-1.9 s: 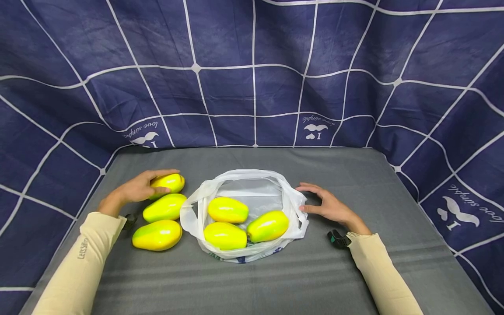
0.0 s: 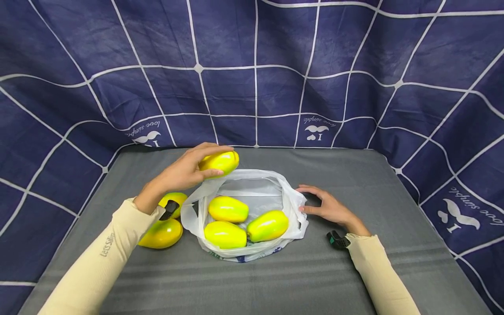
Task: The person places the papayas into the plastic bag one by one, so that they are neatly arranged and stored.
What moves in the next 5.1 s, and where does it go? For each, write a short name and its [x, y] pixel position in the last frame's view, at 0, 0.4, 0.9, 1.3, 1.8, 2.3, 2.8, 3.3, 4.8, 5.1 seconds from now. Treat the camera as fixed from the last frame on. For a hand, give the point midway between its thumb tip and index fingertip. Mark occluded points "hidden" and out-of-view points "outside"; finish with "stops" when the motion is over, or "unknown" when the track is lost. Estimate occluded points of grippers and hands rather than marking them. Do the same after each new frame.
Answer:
yellow-green papaya: [219, 164] [245, 170] [267, 182] [269, 197] [268, 201] [267, 205] stops
left hand: [223, 162] [251, 167] [275, 181] [280, 195] [279, 199] [277, 203] [276, 204] [275, 205] [273, 181] [259, 169]

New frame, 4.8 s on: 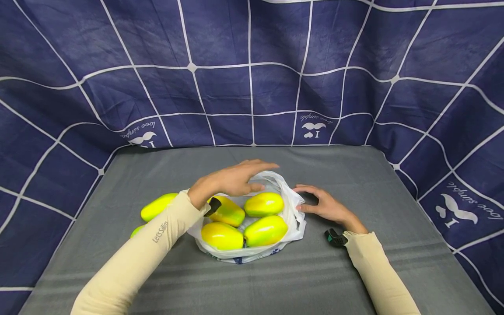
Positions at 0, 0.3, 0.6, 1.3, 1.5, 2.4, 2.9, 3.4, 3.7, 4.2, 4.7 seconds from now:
yellow-green papaya: [160, 206] [160, 206] [160, 206] [160, 206] [160, 206] [160, 206] [160, 206] [158, 203] [157, 202] [162, 195] [162, 187]
left hand: [269, 180] [254, 168] [231, 173] [167, 187] [160, 191] [166, 201] [167, 201] [166, 202] [165, 199] [164, 192] [164, 184]

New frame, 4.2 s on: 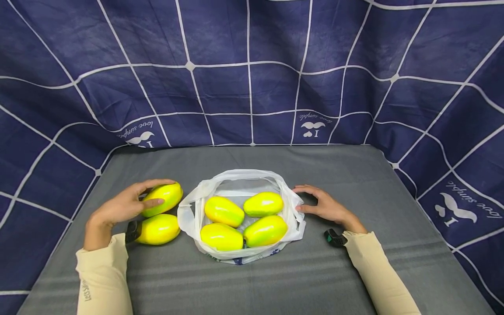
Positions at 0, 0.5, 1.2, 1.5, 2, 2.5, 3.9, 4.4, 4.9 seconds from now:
yellow-green papaya: [162, 199] [162, 191] [186, 180] [211, 185] [236, 190] [239, 193] [227, 188] stops
left hand: [163, 193] [162, 185] [188, 178] [214, 183] [241, 190] [247, 191] [233, 187] stops

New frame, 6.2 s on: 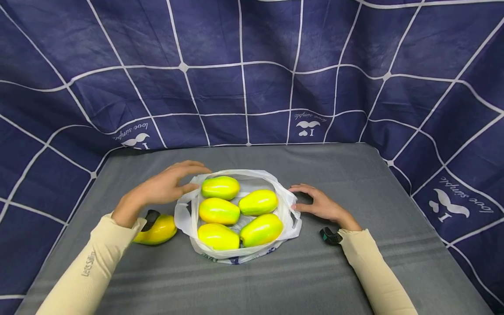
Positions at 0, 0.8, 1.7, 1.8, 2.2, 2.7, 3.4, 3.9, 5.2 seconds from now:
yellow-green papaya: [156, 229] [156, 229] [150, 232] [150, 231] [151, 230] [151, 229] [148, 207] [164, 192] [228, 192]
left hand: [199, 181] [161, 206] [159, 231] [159, 231] [159, 229] [159, 226] [155, 205] [172, 189] [240, 192]

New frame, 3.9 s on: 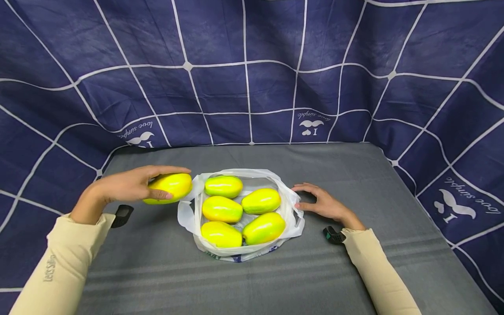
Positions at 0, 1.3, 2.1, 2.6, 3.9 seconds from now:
yellow-green papaya: [168, 188] [230, 190] [241, 183] [251, 179] [260, 181]
left hand: [176, 187] [243, 191] [253, 184] [262, 179] [268, 181]

